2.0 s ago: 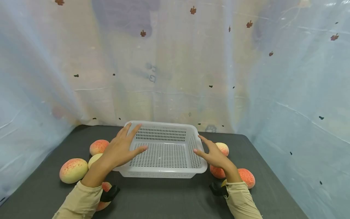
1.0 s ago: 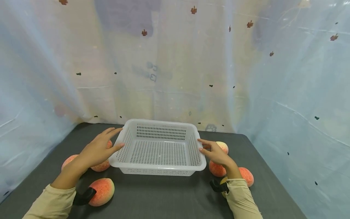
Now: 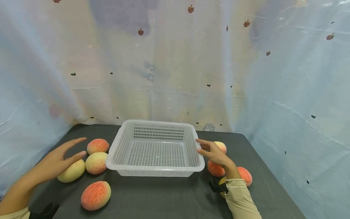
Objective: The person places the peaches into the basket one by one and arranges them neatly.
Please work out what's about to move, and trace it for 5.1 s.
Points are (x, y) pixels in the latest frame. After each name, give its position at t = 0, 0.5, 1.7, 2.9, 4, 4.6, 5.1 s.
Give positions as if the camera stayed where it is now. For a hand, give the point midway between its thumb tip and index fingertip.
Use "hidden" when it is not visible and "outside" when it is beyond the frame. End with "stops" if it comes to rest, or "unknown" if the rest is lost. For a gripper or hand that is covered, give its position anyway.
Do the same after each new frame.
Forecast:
yellow and pink speckled peach: (71, 171) (71, 171) (71, 169) (63, 168) (74, 152) (91, 143) (100, 138)
left hand: (82, 145) (69, 150) (62, 166) (58, 163) (69, 148) (85, 139) (95, 134)

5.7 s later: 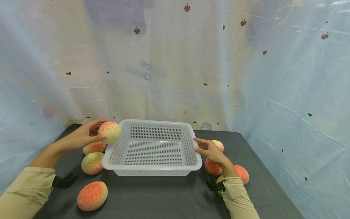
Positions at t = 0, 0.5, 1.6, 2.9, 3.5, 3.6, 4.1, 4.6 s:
yellow and pink speckled peach: (109, 133) (117, 129) (131, 126) (136, 139) (134, 142) stops
left hand: (106, 130) (113, 126) (128, 121) (132, 133) (132, 131) (132, 129) (131, 124) (121, 123)

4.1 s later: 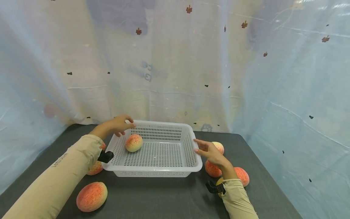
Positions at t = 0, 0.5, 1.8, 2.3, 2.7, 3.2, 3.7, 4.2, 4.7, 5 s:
orange-red peach: (102, 147) (102, 147) (102, 147) (102, 147) (102, 147) (94, 146) (94, 146) (91, 140) (91, 130) (96, 126)
left hand: (131, 124) (122, 123) (99, 128) (92, 136) (89, 141) (91, 143) (89, 143) (86, 136) (87, 126) (91, 122)

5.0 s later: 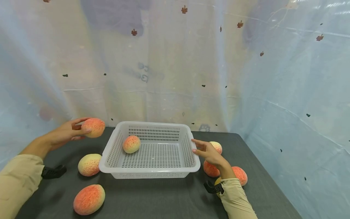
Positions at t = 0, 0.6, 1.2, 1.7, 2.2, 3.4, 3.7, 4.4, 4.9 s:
orange-red peach: (93, 128) (101, 127) (106, 130) (110, 132) (118, 137) (126, 140) (124, 142) (127, 146) (126, 150)
left hand: (88, 124) (96, 123) (102, 126) (107, 129) (114, 134) (124, 138) (122, 140) (125, 145) (124, 151)

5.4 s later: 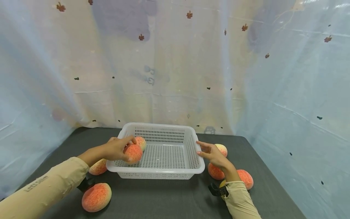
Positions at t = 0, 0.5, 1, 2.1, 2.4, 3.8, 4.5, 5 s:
orange-red peach: (132, 154) (132, 156) (132, 157) (138, 160) stops
left hand: (131, 154) (131, 158) (131, 159) (130, 155) (130, 150) (108, 143) (96, 153) (95, 158)

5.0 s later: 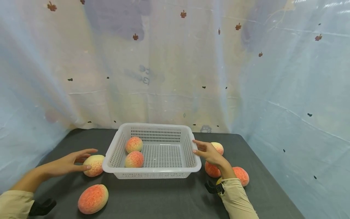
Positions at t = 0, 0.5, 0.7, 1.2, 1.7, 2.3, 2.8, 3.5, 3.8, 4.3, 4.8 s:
yellow peach with red blush: (94, 166) (94, 165) (94, 165) (94, 163) (94, 161) (93, 160) (94, 160) (87, 151) (89, 146) (90, 136) (99, 131)
left hand: (91, 159) (91, 160) (92, 163) (92, 163) (91, 162) (93, 160) (93, 161) (86, 150) (87, 145) (89, 135) (98, 130)

